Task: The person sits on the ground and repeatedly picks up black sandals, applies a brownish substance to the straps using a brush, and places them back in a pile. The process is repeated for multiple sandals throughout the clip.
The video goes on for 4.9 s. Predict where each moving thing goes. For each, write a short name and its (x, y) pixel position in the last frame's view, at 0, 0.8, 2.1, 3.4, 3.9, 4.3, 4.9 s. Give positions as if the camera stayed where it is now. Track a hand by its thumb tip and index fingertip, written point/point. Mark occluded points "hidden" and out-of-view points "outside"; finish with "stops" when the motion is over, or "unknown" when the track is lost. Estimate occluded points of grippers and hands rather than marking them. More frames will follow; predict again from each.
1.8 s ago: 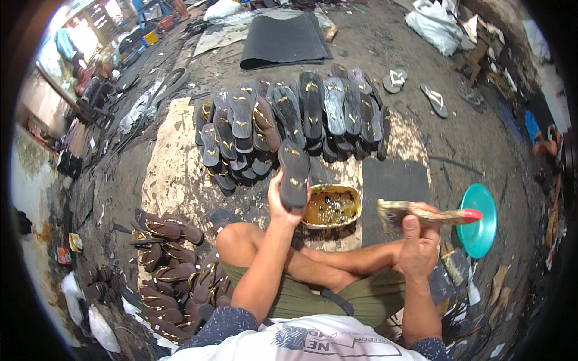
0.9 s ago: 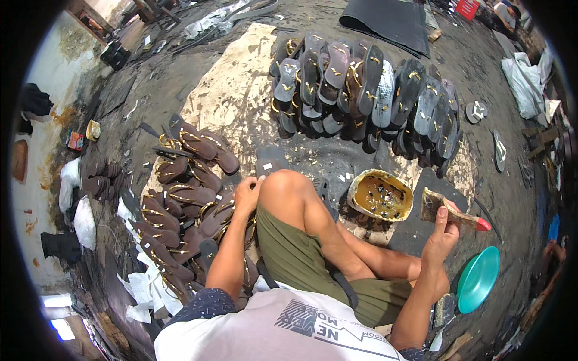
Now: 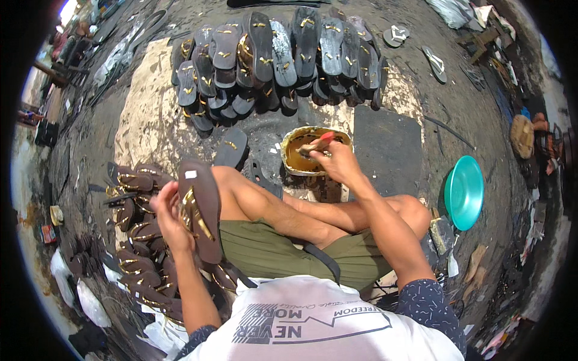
red-tipped glue brush: (317, 144) (341, 108) (304, 127) (435, 174) (430, 158) (355, 124) (355, 136)
dark sandal with gold straps: (200, 210) (267, 173) (272, 118) (178, 51) stops
left hand: (167, 201)/(171, 189) (243, 161)/(261, 141) (241, 119)/(256, 98) (159, 62)/(172, 59) (194, 132)/(192, 129) (224, 187)/(221, 180) (202, 221)/(181, 195)
right hand: (313, 152)/(315, 145) (321, 120)/(322, 111) (281, 157)/(278, 139) (430, 171)/(429, 161) (423, 155)/(423, 149) (341, 129)/(340, 123) (349, 145)/(351, 135)

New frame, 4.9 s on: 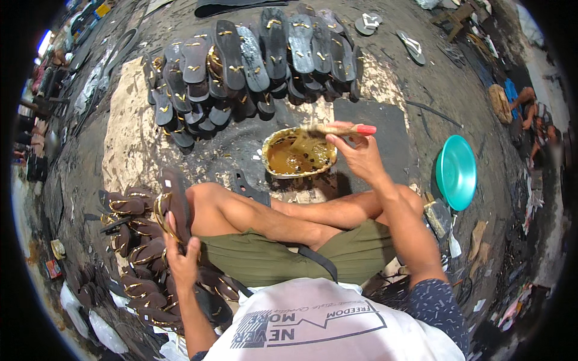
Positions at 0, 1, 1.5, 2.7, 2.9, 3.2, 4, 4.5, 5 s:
red-tipped glue brush: (336, 132) (320, 135) (277, 216) (418, 138) (435, 153) (426, 135) (379, 126) (353, 122) (340, 125)
dark sandal with gold straps: (174, 208) (260, 182) (211, 123) (146, 152) (149, 147) (138, 161) (140, 139) stops
dark sandal with gold straps: hidden hidden hidden hidden hidden hidden hidden (108, 202) (169, 212)
left hand: (195, 237)/(171, 214) (219, 181)/(253, 164) (184, 132)/(203, 111) (147, 172)/(147, 166) (154, 156)/(142, 155) (162, 136)/(148, 116) (154, 165)/(130, 160) (118, 216)/(122, 219) (181, 236)/(165, 221)
right hand: (331, 141)/(332, 131) (310, 127)/(301, 116) (259, 229)/(250, 213) (409, 137)/(410, 131) (427, 147)/(425, 144) (412, 134)/(411, 128) unknown

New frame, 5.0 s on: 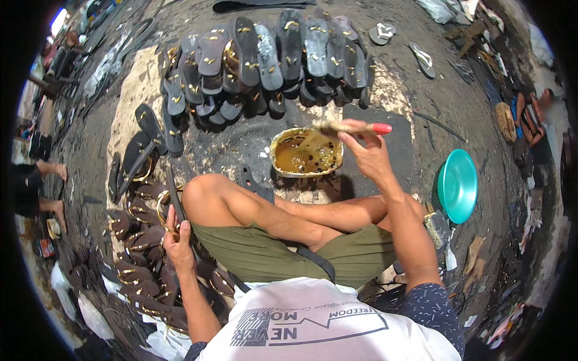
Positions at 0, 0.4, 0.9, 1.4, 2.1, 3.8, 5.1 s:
red-tipped glue brush: (350, 129) (334, 99) (281, 161) (342, 62) (277, 196) (313, 146) (333, 103)
dark sandal with gold straps: (173, 199) (218, 170) (253, 150) (262, 166) (235, 101) (214, 45) (214, 45)
dark sandal with gold straps: hidden hidden hidden hidden hidden (186, 209) (256, 169)
left hand: (182, 225)/(167, 208) (188, 175)/(220, 161) (229, 157)/(253, 136) (231, 172)/(238, 144) (210, 113)/(237, 107) (170, 224)/(172, 213) (209, 170)/(243, 151)
right hand: (339, 142)/(342, 130) (323, 105)/(324, 92) (262, 168)/(262, 143) (317, 83)/(315, 70) (264, 203)/(264, 186) (315, 149)/(315, 138) (306, 114)/(304, 97)

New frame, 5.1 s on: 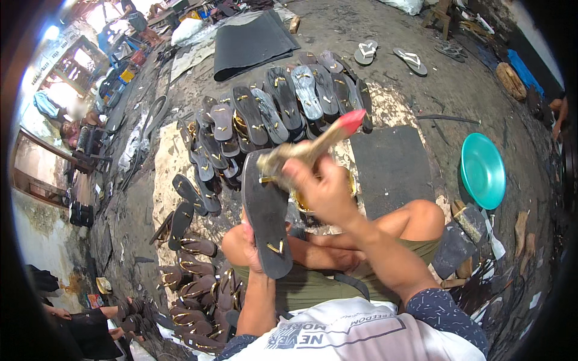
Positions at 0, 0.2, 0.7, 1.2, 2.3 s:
red-tipped glue brush: (310, 148) (313, 117) (300, 152) (421, 159) (347, 171)
dark sandal with gold straps: (267, 214) (271, 212) (270, 195) (221, 167) (209, 138)
dark sandal with gold straps: (180, 225) (180, 225) (180, 225) (180, 225) (166, 220)
left hand: (236, 222)/(261, 203) (236, 224)/(268, 207) (242, 192)/(260, 173) (206, 170)/(221, 157) (173, 245)/(170, 245)
right hand: (290, 164)/(288, 151) (287, 144)/(284, 129) (275, 191)/(273, 174) (396, 176)/(403, 154) (342, 178)/(343, 172)

